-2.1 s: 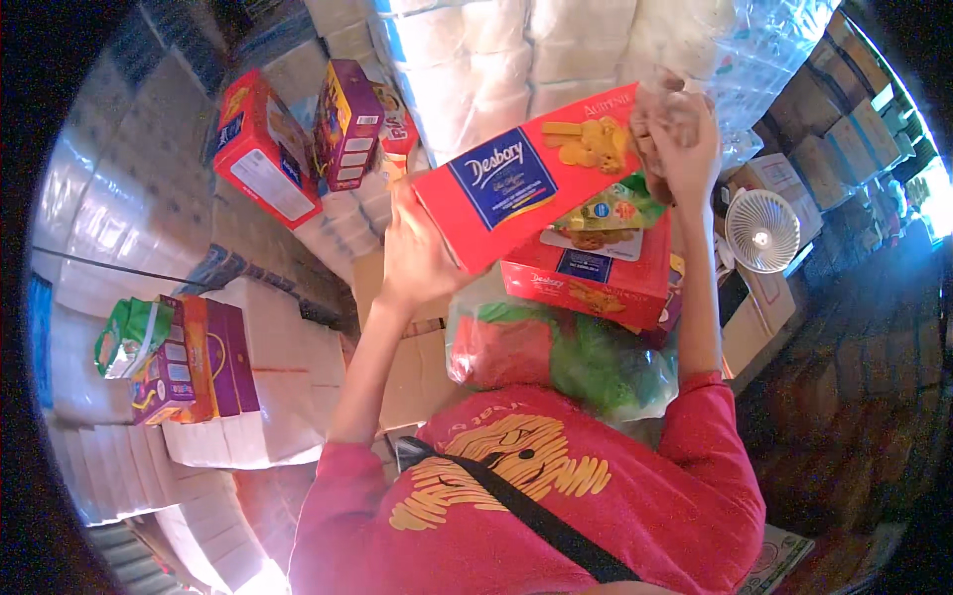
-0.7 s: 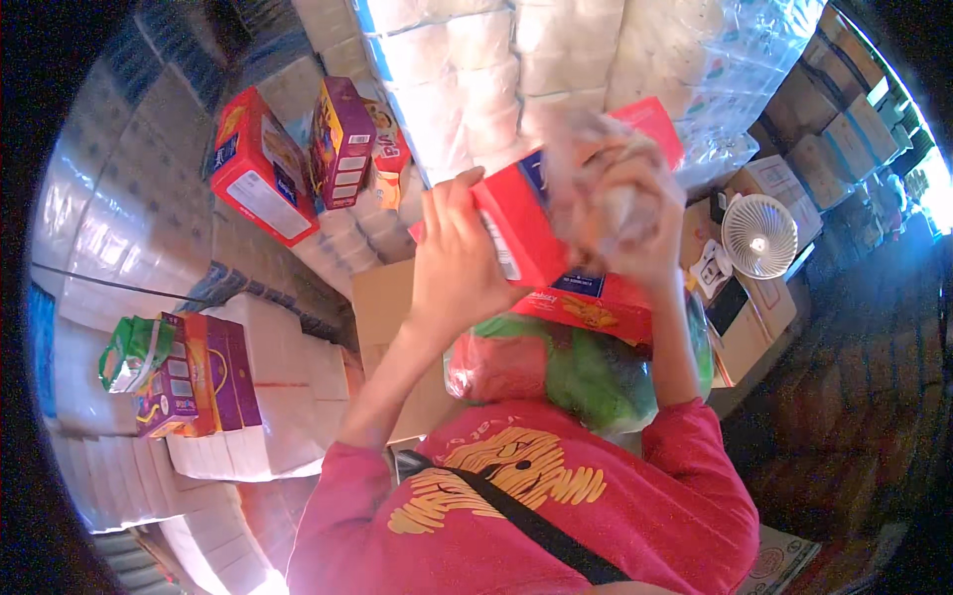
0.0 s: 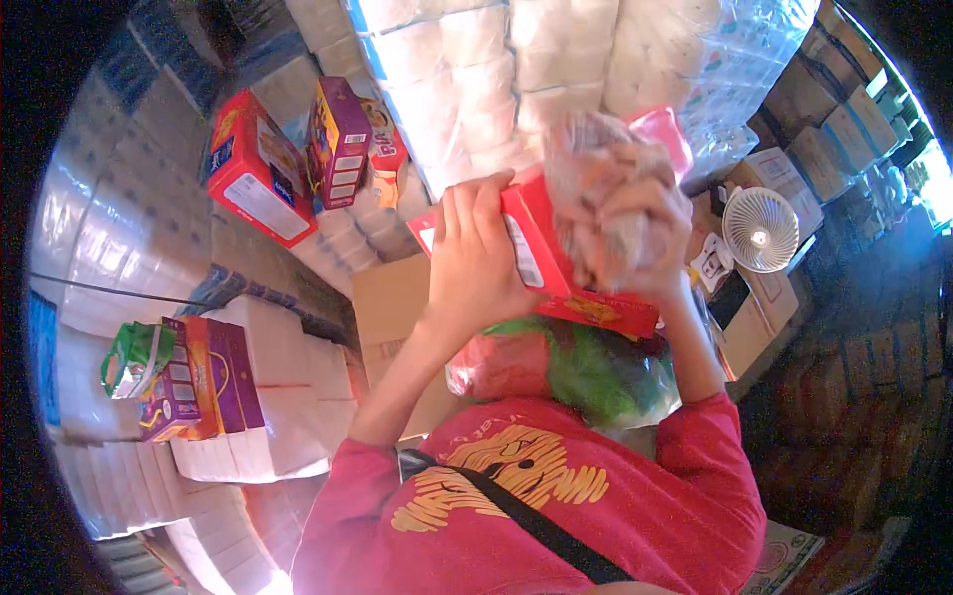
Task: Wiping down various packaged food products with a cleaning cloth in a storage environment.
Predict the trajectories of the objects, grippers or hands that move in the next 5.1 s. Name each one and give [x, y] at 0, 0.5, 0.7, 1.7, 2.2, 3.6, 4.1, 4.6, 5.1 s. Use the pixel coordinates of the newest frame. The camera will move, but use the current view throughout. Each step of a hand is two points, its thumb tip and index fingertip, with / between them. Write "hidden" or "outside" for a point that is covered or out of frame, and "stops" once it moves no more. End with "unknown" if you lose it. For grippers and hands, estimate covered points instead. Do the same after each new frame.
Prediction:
red Desbory biscuit box: [543, 226] [558, 210] [547, 218] [538, 151] [543, 177] [487, 204] [486, 192] [509, 186] [502, 186]
brownish cleaning cloth: [608, 201] [629, 159] [568, 220] [715, 136] [696, 133] [545, 84] [557, 111] [638, 122] [641, 114]
left hand: [548, 264]/[498, 173] [535, 259]/[488, 167] [529, 265]/[493, 174] [428, 263]/[405, 224] [439, 249]/[432, 149] [485, 263]/[384, 167] [476, 260]/[382, 182] [505, 261]/[408, 170] [482, 263]/[387, 176]
right hand: [580, 222]/[601, 188] [593, 181]/[619, 146] [542, 270]/[561, 236] [688, 99]/[693, 88] [670, 131]/[675, 121] [552, 93]/[559, 43] [545, 146]/[553, 81] [628, 142]/[636, 116] [629, 121]/[635, 88]

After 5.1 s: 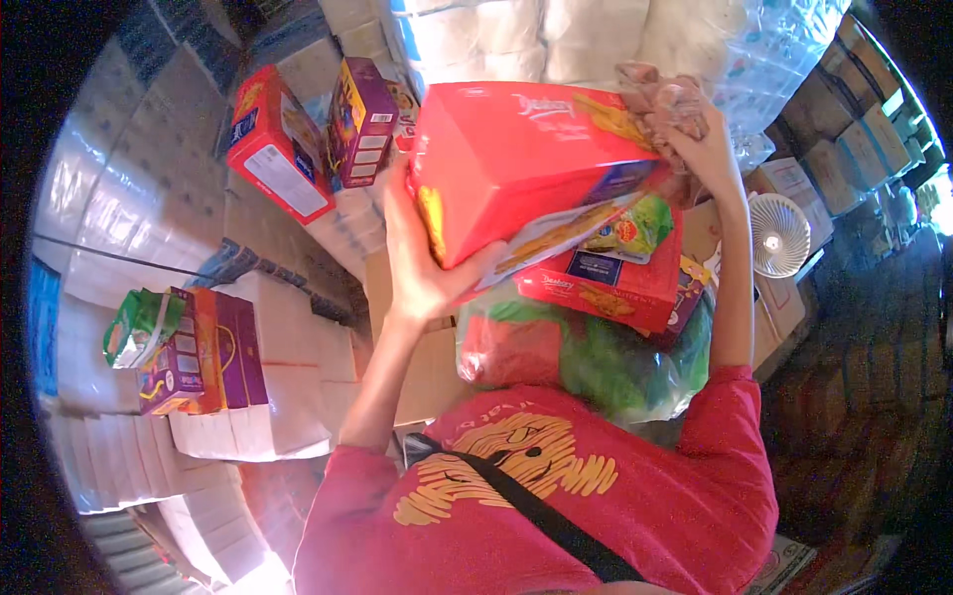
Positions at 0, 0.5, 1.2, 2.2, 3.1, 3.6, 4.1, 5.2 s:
red Desbory biscuit box: [529, 171] [528, 185] [518, 192] [474, 218] [486, 213] [505, 194] [545, 194] [509, 207]
brownish cleaning cloth: [663, 112] [664, 110] [644, 128] [613, 161] [556, 145] [598, 154] [646, 122] [588, 139]
left hand: [504, 246]/[415, 155] [495, 269]/[400, 175] [492, 274]/[400, 185] [448, 305]/[377, 242] [493, 276]/[395, 190] [518, 261]/[419, 174] [551, 259]/[456, 165] [520, 278]/[425, 186]
right hand: [651, 117]/[658, 86] [652, 130]/[655, 87] [638, 153]/[637, 112] [619, 200]/[623, 141] [590, 171]/[561, 83] [604, 200]/[571, 142] [629, 149]/[633, 107] [582, 181]/[592, 152]

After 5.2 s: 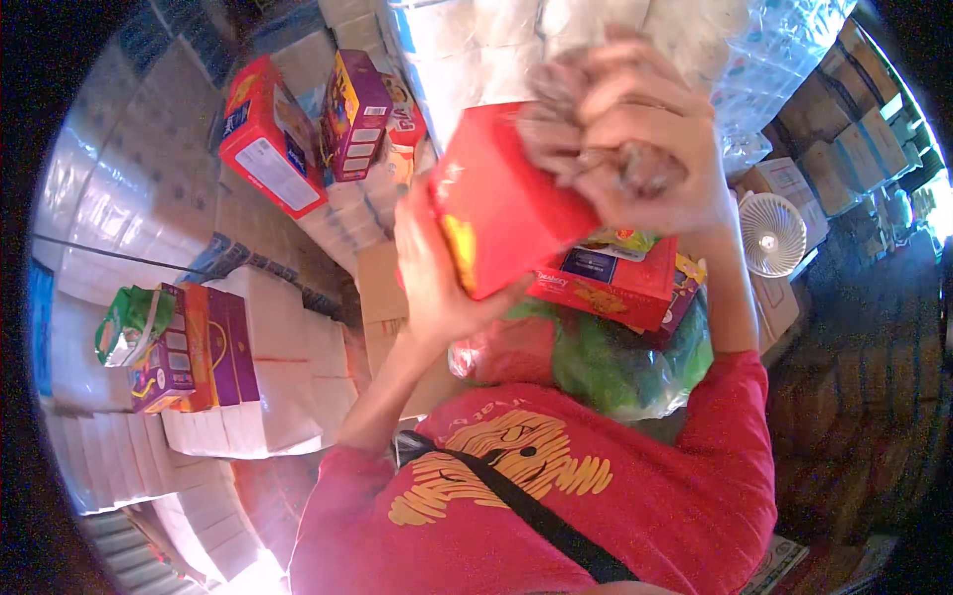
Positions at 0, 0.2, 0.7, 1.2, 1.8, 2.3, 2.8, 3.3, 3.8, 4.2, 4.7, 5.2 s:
red Desbory biscuit box: [509, 201] [496, 220] [513, 237] [496, 212] [489, 216] [494, 204] [498, 187] [505, 183] [488, 202] [482, 211] [532, 196] [538, 270]
brownish cleaning cloth: [596, 134] [576, 143] [582, 158] [586, 148] [573, 164] [605, 162] [664, 139] [654, 136] [588, 159] [562, 147] [685, 150] [646, 229]
left hand: [518, 273]/[423, 178] [516, 278]/[420, 179] [523, 277]/[431, 172] [512, 280]/[424, 178] [504, 284]/[416, 180] [480, 283]/[390, 193] [440, 277]/[375, 197] [460, 268]/[385, 172] [474, 282]/[398, 193] [491, 283]/[401, 182] [474, 287]/[406, 180] [452, 288]/[459, 216]
right hand: [588, 177]/[599, 148] [587, 208]/[595, 178] [572, 201]/[588, 162] [594, 189]/[605, 162] [576, 215]/[581, 178] [614, 216]/[607, 182] [668, 184]/[669, 165] [647, 182]/[655, 153] [596, 211]/[608, 183] [564, 202]/[579, 177] [674, 173]/[685, 157] [642, 234]/[652, 224]

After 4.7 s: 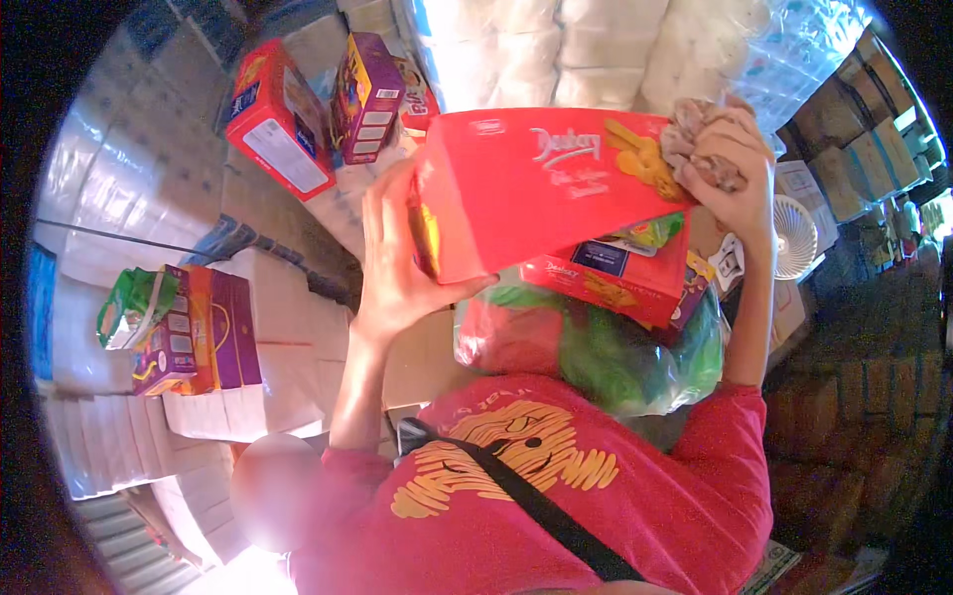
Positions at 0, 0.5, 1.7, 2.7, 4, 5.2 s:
red Desbory biscuit box: [543, 186] [547, 262] [481, 278] [473, 134] [481, 123] [477, 115]
brownish cleaning cloth: [700, 146] [657, 224] [614, 226] [516, 114] [472, 13] [359, 32]
left hand: [481, 277]/[415, 167] [458, 278]/[468, 205] [371, 289]/[393, 265] [366, 184]/[378, 145] [366, 166]/[373, 125] [361, 151]/[379, 128]
right hand: [688, 169]/[700, 153] [654, 229]/[664, 220] [604, 214]/[606, 189] [532, 151]/[515, 137] [447, 23]/[451, 0] [359, 56]/[357, 36]

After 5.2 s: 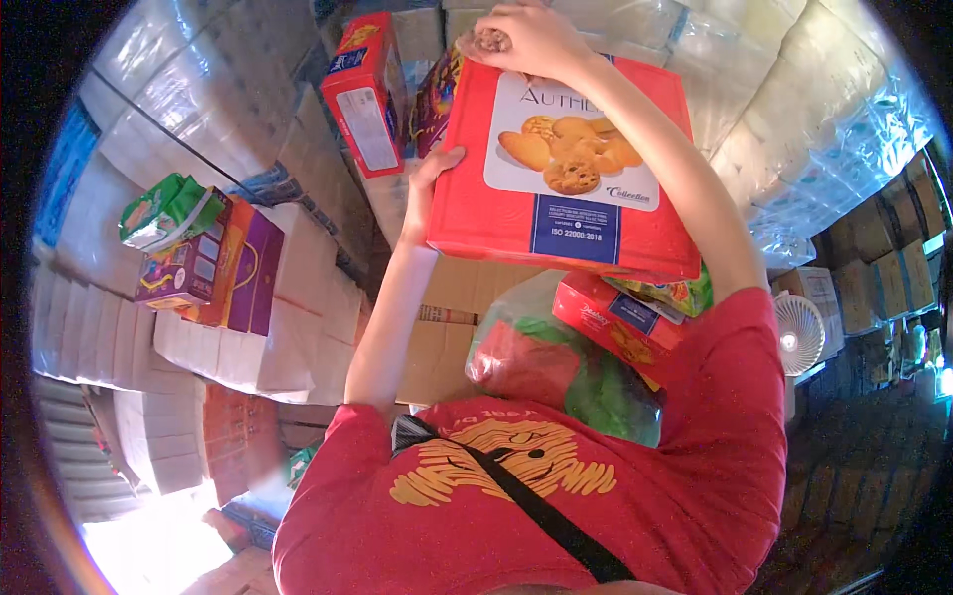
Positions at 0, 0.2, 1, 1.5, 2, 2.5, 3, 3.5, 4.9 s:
red Desbory biscuit box: [566, 156] [561, 165] [560, 164] [550, 164] [556, 165] [558, 167] [544, 167] stops
brownish cleaning cloth: [485, 42] [479, 126] [510, 271] [565, 197] [653, 108] [673, 109] [613, 172] [565, 309] [574, 233]
left hand: [454, 152]/[473, 136] [443, 160]/[466, 144] [450, 162]/[466, 132] [444, 161]/[456, 132] [442, 160]/[458, 130] [438, 158]/[455, 134] [427, 161]/[444, 135] [430, 157]/[448, 134] [433, 161]/[453, 130]
right hand: [479, 64]/[481, 45] [475, 143]/[473, 126] [510, 297]/[526, 290] [563, 227]/[566, 218] [635, 106]/[641, 88] [655, 115]/[655, 98] [598, 199]/[605, 190] [557, 345]/[554, 335] [582, 214]/[580, 196]

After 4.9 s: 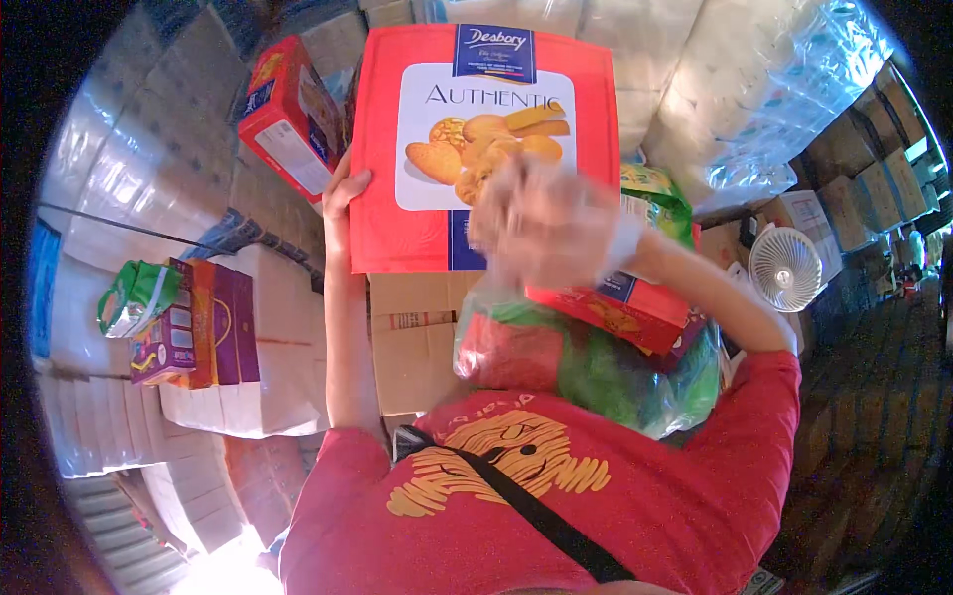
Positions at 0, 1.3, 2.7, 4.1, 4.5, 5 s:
red Desbory biscuit box: [485, 149] [488, 144] [489, 143] [503, 133] [486, 144] [493, 143]
brownish cleaning cloth: [521, 216] [584, 115] [419, 143] [544, 27] [478, 175] [510, 142]
left hand: [358, 176]/[377, 135] [362, 174]/[364, 124] [366, 173]/[374, 128] [375, 159]/[379, 114] [369, 172]/[372, 128] [370, 168]/[373, 122]
right hand: [526, 192]/[519, 174] [564, 131]/[555, 115] [421, 161]/[409, 153] [525, 39]/[514, 15] [502, 214]/[485, 192] [507, 191]/[480, 165]

